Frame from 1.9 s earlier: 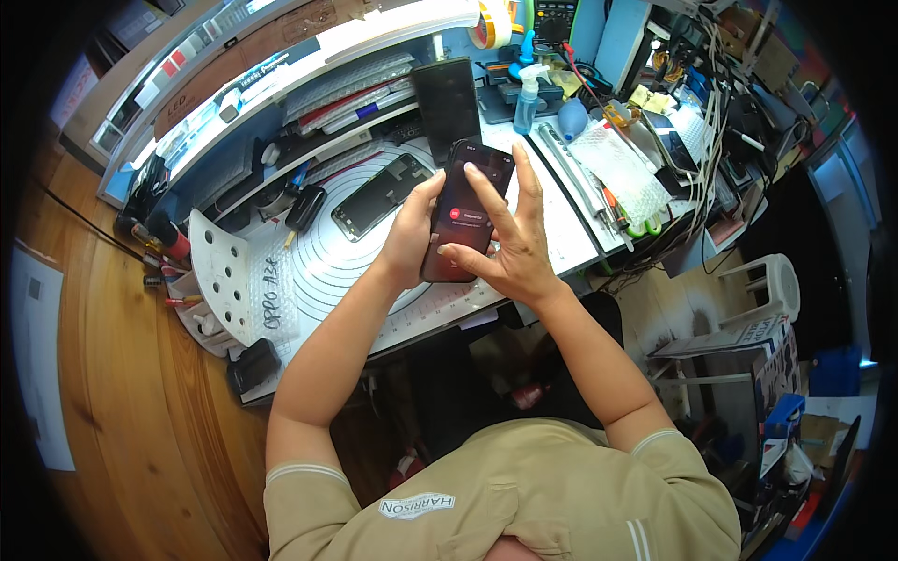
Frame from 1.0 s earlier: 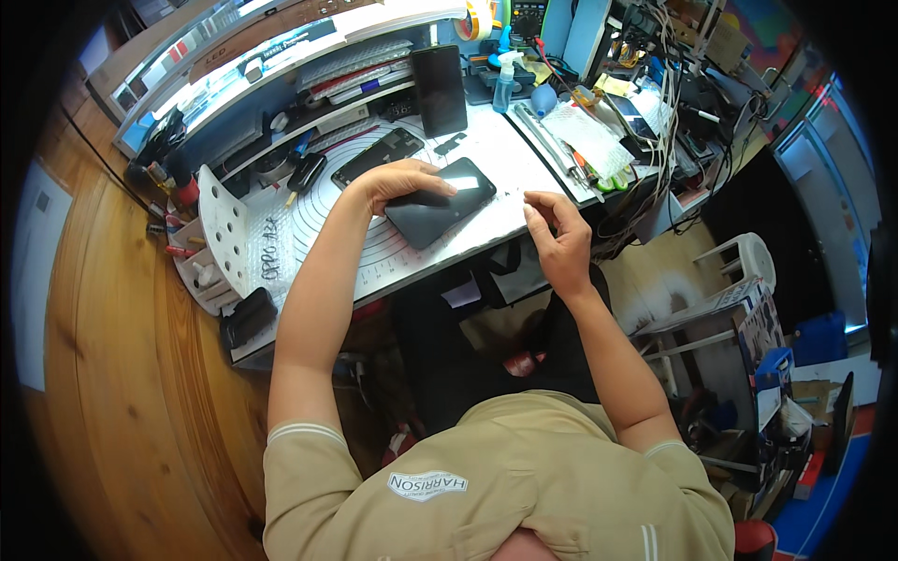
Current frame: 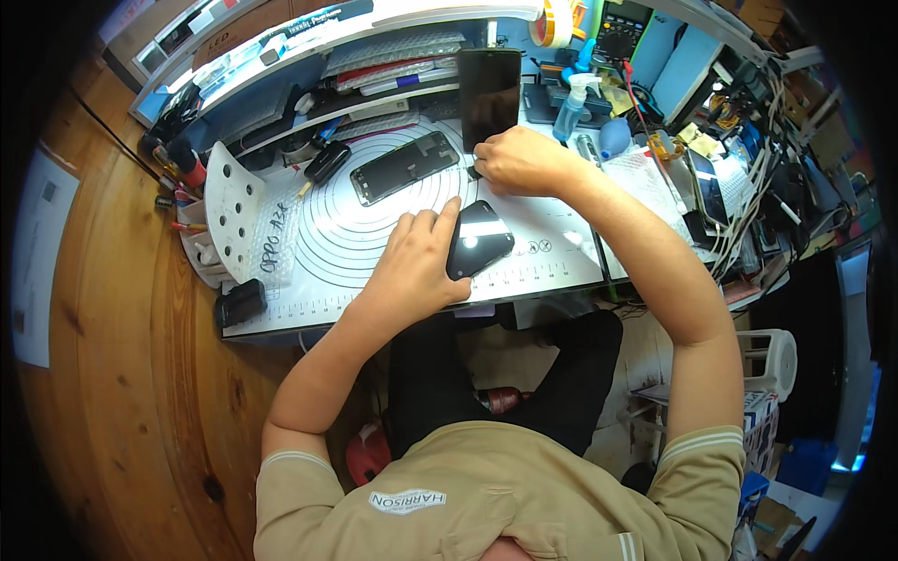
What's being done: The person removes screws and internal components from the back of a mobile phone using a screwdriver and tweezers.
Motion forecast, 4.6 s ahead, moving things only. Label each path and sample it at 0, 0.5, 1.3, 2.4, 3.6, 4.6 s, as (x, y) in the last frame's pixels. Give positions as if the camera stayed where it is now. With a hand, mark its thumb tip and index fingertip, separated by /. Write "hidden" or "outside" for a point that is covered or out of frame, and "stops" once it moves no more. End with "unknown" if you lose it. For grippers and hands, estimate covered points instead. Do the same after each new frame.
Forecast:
black smartphone: (470, 244) (439, 252) (441, 247) (443, 242) (433, 250) (433, 249)
small black metal cover plate: (474, 171) (519, 205) hidden hidden (546, 225) (538, 229)
left hand: (457, 278)/(448, 199) (410, 291)/(397, 212) (418, 285)/(388, 216) (414, 264)/(406, 218) (414, 219)/(423, 210) (413, 211)/(418, 220)
right hand: (494, 178)/(497, 171) (541, 215)/(552, 214) (482, 200)/(479, 200) (469, 186)/(471, 186) (559, 193)/(556, 176) (565, 246)/(546, 223)

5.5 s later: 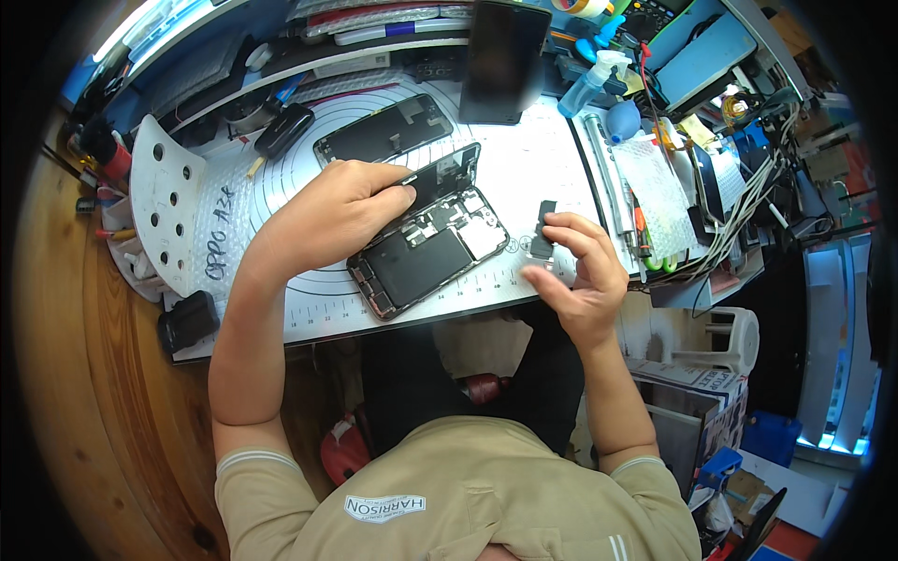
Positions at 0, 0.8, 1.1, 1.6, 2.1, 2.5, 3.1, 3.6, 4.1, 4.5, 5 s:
black smartphone: (427, 241) (424, 242) (422, 240) (421, 243) (420, 243) (413, 246) stops
small black metal cover plate: (543, 231) (570, 227) (472, 239) (437, 229) (436, 221) (428, 226) stops
left hand: (408, 192)/(401, 205) (402, 196)/(421, 160) (402, 198)/(420, 162) (400, 204)/(417, 170) (402, 203)/(419, 169) (407, 197)/(424, 163) (405, 195)/(424, 161) (406, 194)/(424, 160) (405, 194)/(424, 161) (404, 194)/(424, 158) (392, 209)/(447, 146)
right hand: (535, 255)/(548, 229) (587, 242)/(574, 222) (502, 266)/(480, 237) (457, 262)/(439, 232) (456, 256)/(443, 223) (456, 250)/(440, 220) (452, 252)/(436, 225) (452, 251)/(438, 227) stops

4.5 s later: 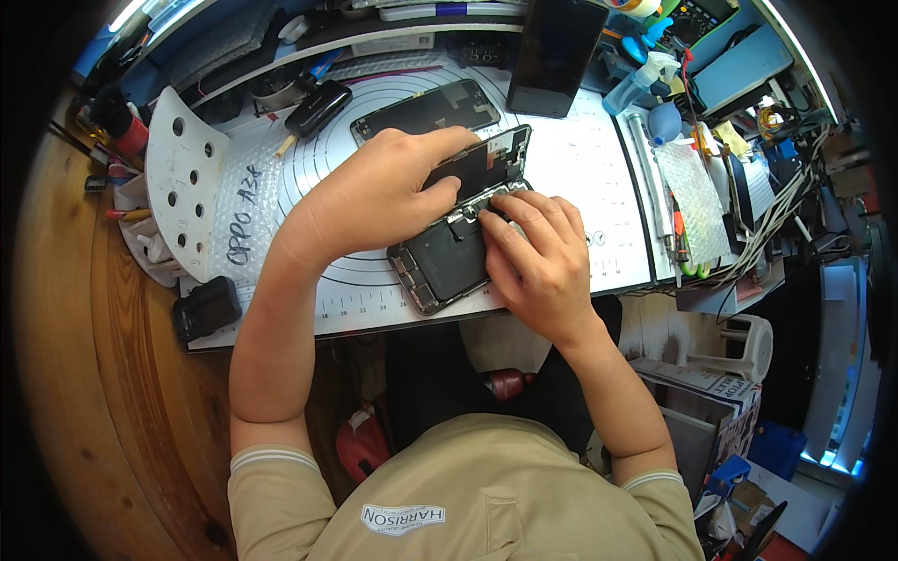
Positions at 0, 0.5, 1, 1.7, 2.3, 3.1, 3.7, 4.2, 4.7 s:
black smartphone: (453, 237) (461, 240) (466, 236) (475, 234) (474, 229) (477, 229) (479, 224) (476, 224) (467, 225)
small black metal cover plate: (471, 220) (471, 222) (471, 218) (488, 209) (480, 214) (489, 207) (481, 213) (488, 210) (486, 207)
left hand: (452, 182)/(472, 146) (438, 197)/(501, 135) (448, 228)/(500, 123) (450, 234)/(496, 126) (448, 233)/(494, 125) (444, 231)/(484, 127) (430, 201)/(468, 122) (437, 237)/(466, 123) (426, 229)/(459, 121)
right hand: (495, 242)/(490, 215) (492, 246)/(489, 219) (488, 250)/(488, 220) (522, 230)/(523, 205) (489, 234)/(495, 189) (521, 240)/(526, 218) (511, 241)/(513, 205) (516, 227)/(526, 209) (512, 218)/(528, 201)

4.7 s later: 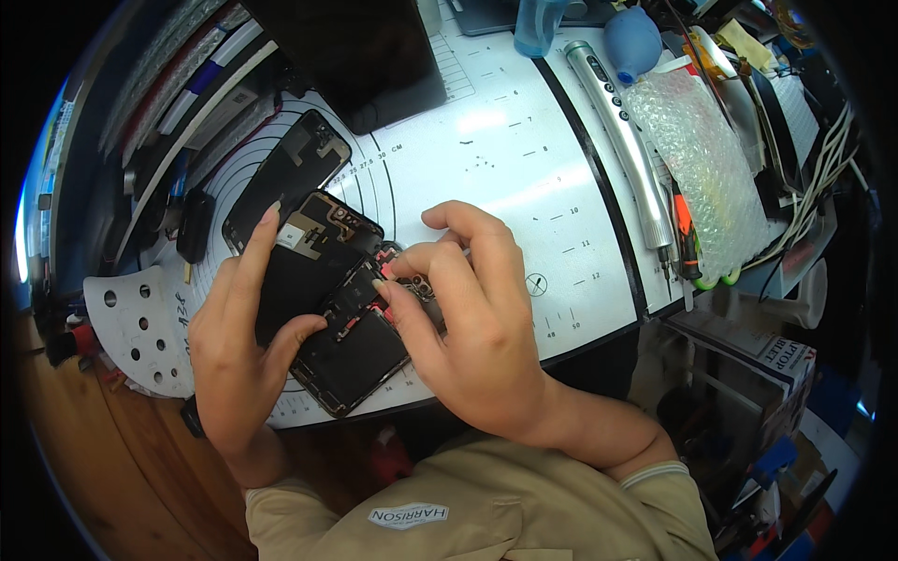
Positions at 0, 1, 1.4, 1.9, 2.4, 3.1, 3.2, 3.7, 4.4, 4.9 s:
black smartphone: (348, 317) (353, 320) (352, 322) (354, 319) (360, 316) (357, 303) (356, 302) (359, 299) (361, 315) (356, 321)
orange and black screwdriver: (683, 219) (683, 219) (683, 219) (683, 219) (683, 219) (683, 219) (683, 219) (718, 204) (399, 243) (366, 229)
left hand: (319, 322)/(277, 208) (305, 287)/(280, 201) (301, 281)/(277, 203) (297, 280)/(281, 206) (294, 277)/(278, 204) (292, 262)/(278, 196) (292, 259)/(279, 194) (300, 250)/(285, 188) (325, 312)/(289, 195) (323, 328)/(284, 201)
right hand: (405, 285)/(409, 266) (490, 300)/(481, 301) (490, 306)/(474, 306) (485, 309)/(468, 310) (474, 310)/(459, 312) (741, 180)/(739, 166) (721, 208)/(722, 192) (734, 222)/(743, 212) (447, 203)/(441, 40) (415, 195)/(441, 40)

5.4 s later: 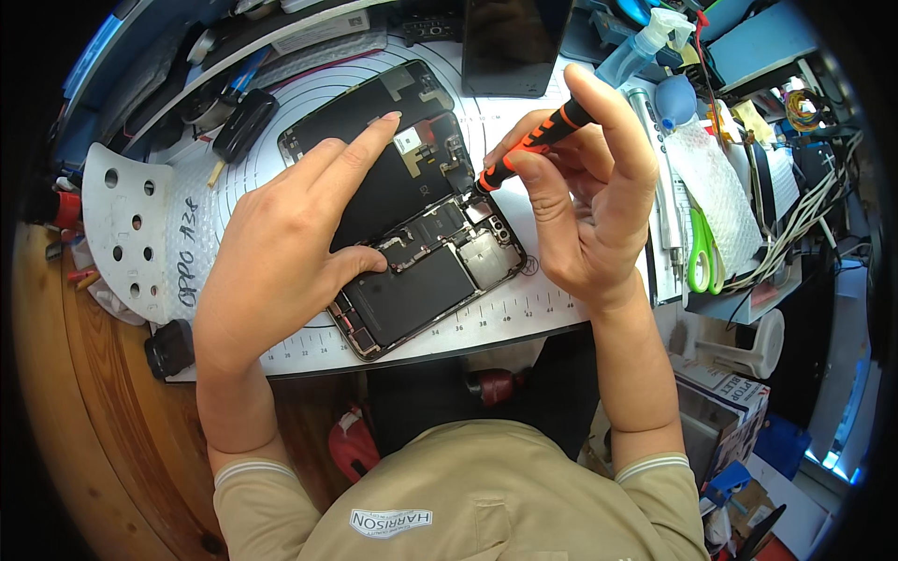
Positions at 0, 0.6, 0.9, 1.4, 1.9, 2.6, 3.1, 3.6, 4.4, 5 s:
orange and black screwdriver: (532, 143) (516, 145) (485, 151) (480, 158) (485, 142) (502, 137) (599, 164) (560, 171) (570, 162) (559, 163)
right hand: (505, 166)/(551, 83) (493, 169)/(523, 81) (462, 168)/(473, 93) (465, 172)/(456, 97) (462, 162)/(463, 76) (473, 177)/(507, 64) (558, 172)/(584, 129) (521, 187)/(538, 148) (549, 163)/(561, 137) (534, 170)/(557, 135)

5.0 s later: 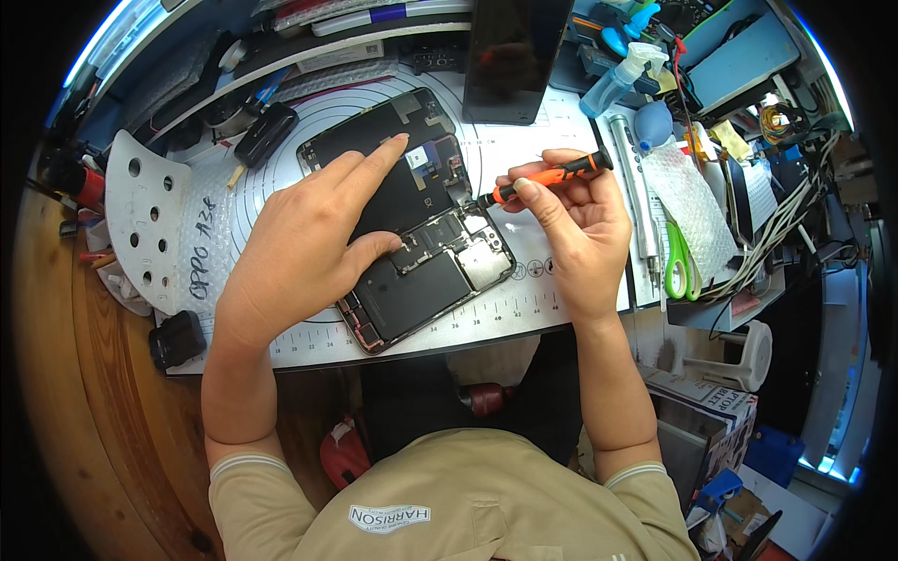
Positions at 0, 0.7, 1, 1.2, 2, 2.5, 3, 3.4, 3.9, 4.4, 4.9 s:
orange and black screwdriver: (543, 180) (542, 184) (505, 171) (490, 159) (532, 158) (519, 158) (512, 160) (499, 159) (493, 162) (479, 168) (498, 160)
right hand: (522, 186)/(543, 156) (510, 198)/(533, 155) (482, 195)/(520, 92) (469, 198)/(480, 85) (493, 195)/(564, 78) (486, 196)/(545, 84) (483, 198)/(534, 82) (482, 198)/(505, 82) (476, 200)/(498, 84) (475, 202)/(465, 101) (476, 203)/(496, 92)

